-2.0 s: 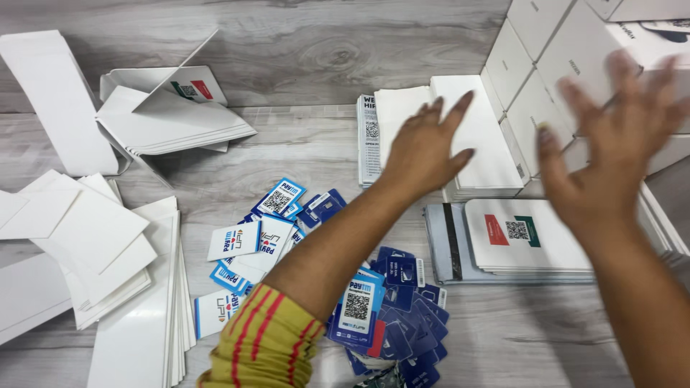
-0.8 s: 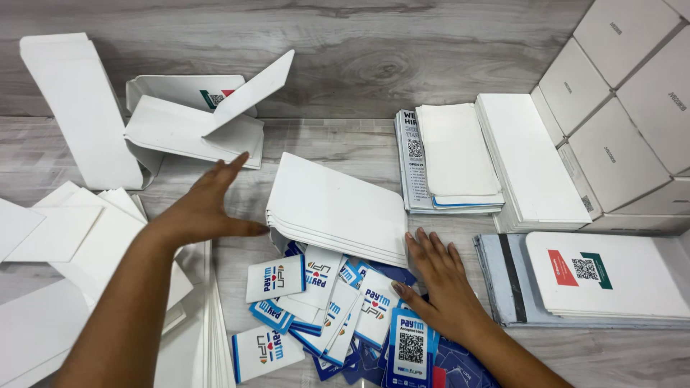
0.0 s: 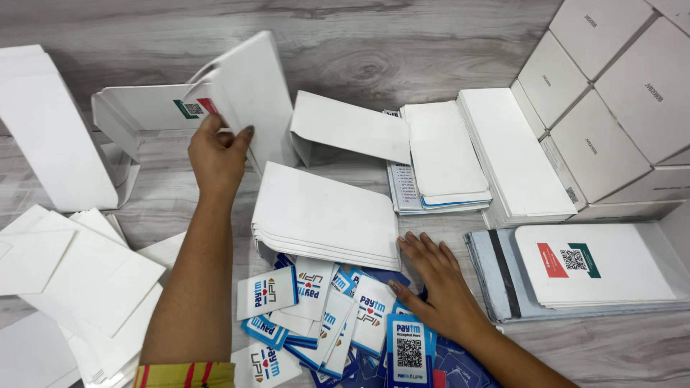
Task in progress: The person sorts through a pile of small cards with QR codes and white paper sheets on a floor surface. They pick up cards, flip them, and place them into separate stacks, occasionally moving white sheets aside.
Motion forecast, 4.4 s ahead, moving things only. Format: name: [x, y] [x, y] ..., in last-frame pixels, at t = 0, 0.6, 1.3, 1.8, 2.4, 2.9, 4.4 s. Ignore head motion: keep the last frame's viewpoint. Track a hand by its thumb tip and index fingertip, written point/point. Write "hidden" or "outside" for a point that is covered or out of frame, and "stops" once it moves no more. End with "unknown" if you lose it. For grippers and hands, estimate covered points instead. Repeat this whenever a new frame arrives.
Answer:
pair of white QR stands: [248, 99] [375, 248] [388, 254] [420, 263] [472, 256] [474, 248] [523, 309]
white L-shaped QR stand: [350, 127] [350, 127] [350, 127] [350, 127] [352, 135] [296, 90] [408, 262]
left hand: [250, 131]/[237, 130] [375, 266]/[377, 262] [370, 220]/[327, 170] [386, 212]/[341, 190] [381, 148]/[353, 136] [295, 112]/[250, 20] [375, 275]/[390, 234]
right hand: [393, 285]/[402, 241] [435, 277]/[432, 229] [416, 300]/[419, 243] [455, 268]/[452, 231] [476, 250]/[465, 232] [465, 252]/[464, 227] [530, 235]/[501, 205]

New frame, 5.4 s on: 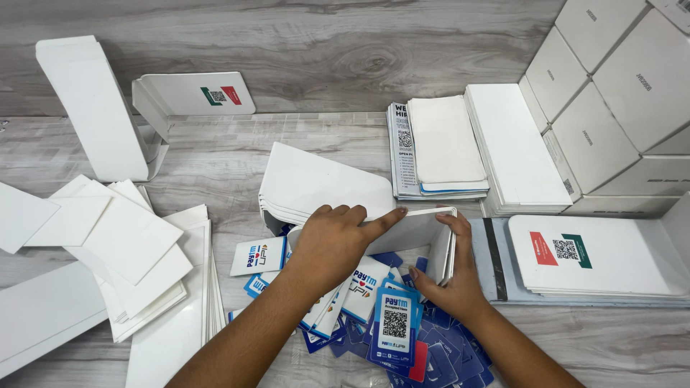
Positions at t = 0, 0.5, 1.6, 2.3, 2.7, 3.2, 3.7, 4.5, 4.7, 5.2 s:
pair of white QR stands: [415, 224] [420, 214] [567, 251] [653, 260] [621, 258] hidden hidden hidden hidden hidden
white L-shaped QR stand: [404, 232] [415, 220] [543, 245] [626, 258] [599, 256] [595, 251] stops
nested bunch of white QR stands: [323, 185] [323, 185] [323, 185] [323, 185] [323, 185] [323, 185] [329, 197] [464, 208] [469, 230] [442, 241]
white L-shaped QR stand: hidden hidden hidden hidden hidden hidden hidden [307, 197] [307, 197] [345, 199]
left hand: [364, 237]/[400, 208] [383, 245]/[405, 200] [501, 303]/[534, 239] [583, 303]/[613, 257] [596, 309]/[611, 275] [419, 223]/[423, 188] [318, 231]/[337, 158] [431, 219]/[452, 206] [412, 234]/[431, 228] [342, 231]/[337, 157]
right hand: [411, 272]/[438, 215] [446, 234]/[464, 195] outside outside outside [503, 302]/[495, 281] [376, 287]/[383, 220] [496, 193]/[425, 200] [481, 203]/[442, 204] [461, 224]/[454, 209]

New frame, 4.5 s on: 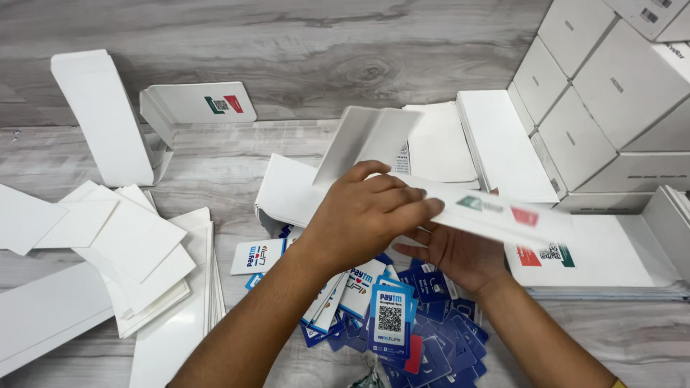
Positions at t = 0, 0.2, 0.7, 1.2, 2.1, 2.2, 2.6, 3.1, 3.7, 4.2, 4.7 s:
nested bunch of white QR stands: [442, 199] [449, 222] [426, 237] [429, 235] [414, 254] [411, 251] [420, 229] [381, 209] [390, 221] [476, 197] [539, 249]
white L-shaped QR stand: [293, 192] [293, 192] [337, 197] [302, 130] [442, 247] [439, 245] [433, 220] [392, 215] [406, 218] [502, 199] [561, 242]
left hand: [417, 213]/[436, 200] [401, 229]/[418, 224] [334, 229]/[330, 157] [297, 145]/[291, 137] [389, 231]/[412, 213] [383, 217]/[394, 189] [400, 251]/[383, 227] [335, 230]/[335, 218] [361, 234]/[363, 211] [445, 205]/[444, 185] [501, 212]/[493, 194]
right hand: [484, 190]/[416, 198] [471, 200]/[433, 202] [451, 221]/[445, 207] [457, 216]/[447, 203] [460, 219]/[442, 215] [467, 214]/[449, 207] [475, 214]/[465, 202] [529, 217]/[514, 172] [433, 242]/[451, 197] [574, 212]/[596, 162] [641, 230]/[614, 187]

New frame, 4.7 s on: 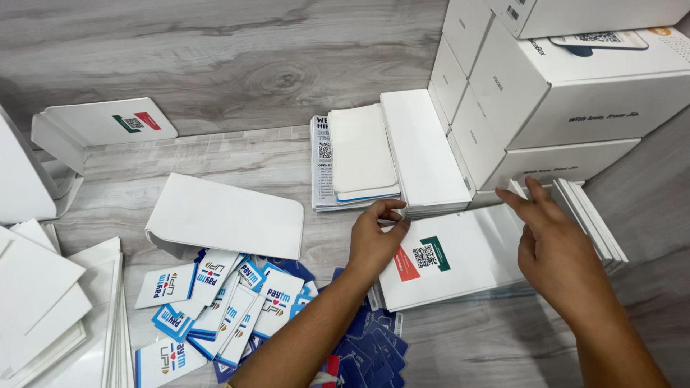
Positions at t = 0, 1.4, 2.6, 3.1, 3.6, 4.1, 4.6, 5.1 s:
nested bunch of white QR stands: [458, 253] [484, 250] hidden hidden hidden hidden hidden hidden
white L-shaped QR stand: [455, 251] [482, 247] stops
white L-shaped QR stand: [226, 219] [226, 219] [213, 218] [197, 225] [230, 189] [360, 255] [321, 230] [335, 216]
white L-shaped QR stand: hidden hidden hidden hidden [140, 226] [230, 226] [243, 149] [311, 214]
left hand: [408, 223]/[403, 204] [476, 304]/[440, 224] [248, 265]/[260, 194] [208, 272]/[225, 196] [276, 210]/[268, 141] [230, 221]/[209, 166] [232, 192]/[231, 181] [303, 256]/[298, 239]
right hand: [525, 234]/[501, 194] [562, 225]/[574, 210] [398, 255]/[394, 244] [292, 272]/[289, 256] [323, 228]/[297, 227] [393, 219]/[390, 233] [361, 221]/[362, 216] [367, 214]/[366, 198]

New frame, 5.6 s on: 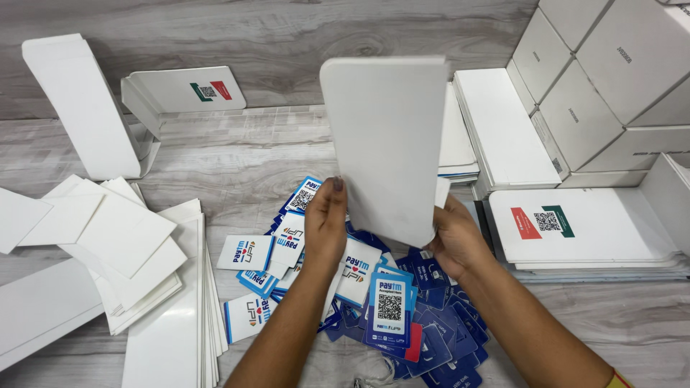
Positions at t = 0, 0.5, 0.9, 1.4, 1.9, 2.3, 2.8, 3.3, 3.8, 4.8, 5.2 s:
white L-shaped QR stand: [388, 151] [369, 211] [360, 211] [444, 203] [520, 227] [560, 229] [597, 230] hidden hidden hidden hidden
white L-shaped QR stand: [385, 149] [365, 208] [357, 208] [452, 199] [542, 222] [587, 224] [634, 222] [658, 220] [635, 215] hidden hidden
thick stack of white QR stands: [580, 231] [580, 231] [580, 231] [580, 231] [580, 231] [580, 231] [593, 238] [613, 234] [611, 218] [607, 226] [612, 226]
left hand: [338, 181]/[354, 180] [312, 210]/[309, 172] [320, 228]/[318, 188] [388, 204]/[367, 169] [469, 227]/[431, 177] [489, 222]/[445, 174] [540, 223]/[494, 171] [557, 235]/[499, 162] [541, 252]/[526, 196] [510, 259]/[533, 201] [530, 253]/[544, 201]
right hand: [423, 198]/[415, 190] [441, 193]/[450, 162] [422, 226]/[431, 181] [531, 201]/[551, 159] [617, 226]/[629, 202] [661, 227]/[675, 204] [682, 227]/outside outside [681, 249]/outside outside [659, 239]/outside

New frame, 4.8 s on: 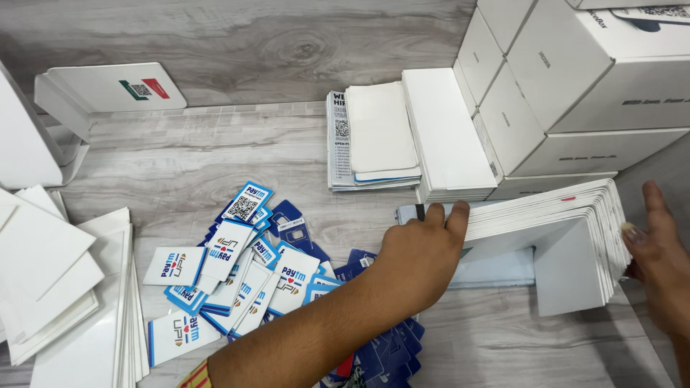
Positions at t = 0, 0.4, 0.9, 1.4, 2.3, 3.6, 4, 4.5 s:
thick stack of white QR stands: [528, 224] [534, 225] [562, 202] [556, 210] [547, 222] [439, 225] stops
loose pile of short white sheets: [41, 264] [41, 264] [41, 264] [41, 264] [41, 264] [30, 255] [126, 226] [247, 195]
stack of long white sheets: [97, 313] [97, 313] [97, 313] [97, 313] [97, 313] [97, 313] [97, 361] [126, 311]
pile of blue and white Paytm cards: [278, 286] [278, 286] [278, 286] [278, 286] [278, 286] [256, 285] [270, 280] [290, 306]
left hand: [432, 262]/[454, 203] [449, 256]/[464, 203] [465, 237]/[524, 216] [504, 273]/[537, 242] [477, 281]/[502, 226] [62, 242]/[10, 241] [174, 259]/[139, 215] [239, 229]/[226, 194]
right hand: [612, 231]/[653, 195] [578, 234]/[630, 167] [624, 235]/[629, 217] [610, 240]/[619, 225] [564, 293]/[602, 264] [252, 329]/[249, 258] [277, 312]/[272, 252] [283, 252]/[301, 210]

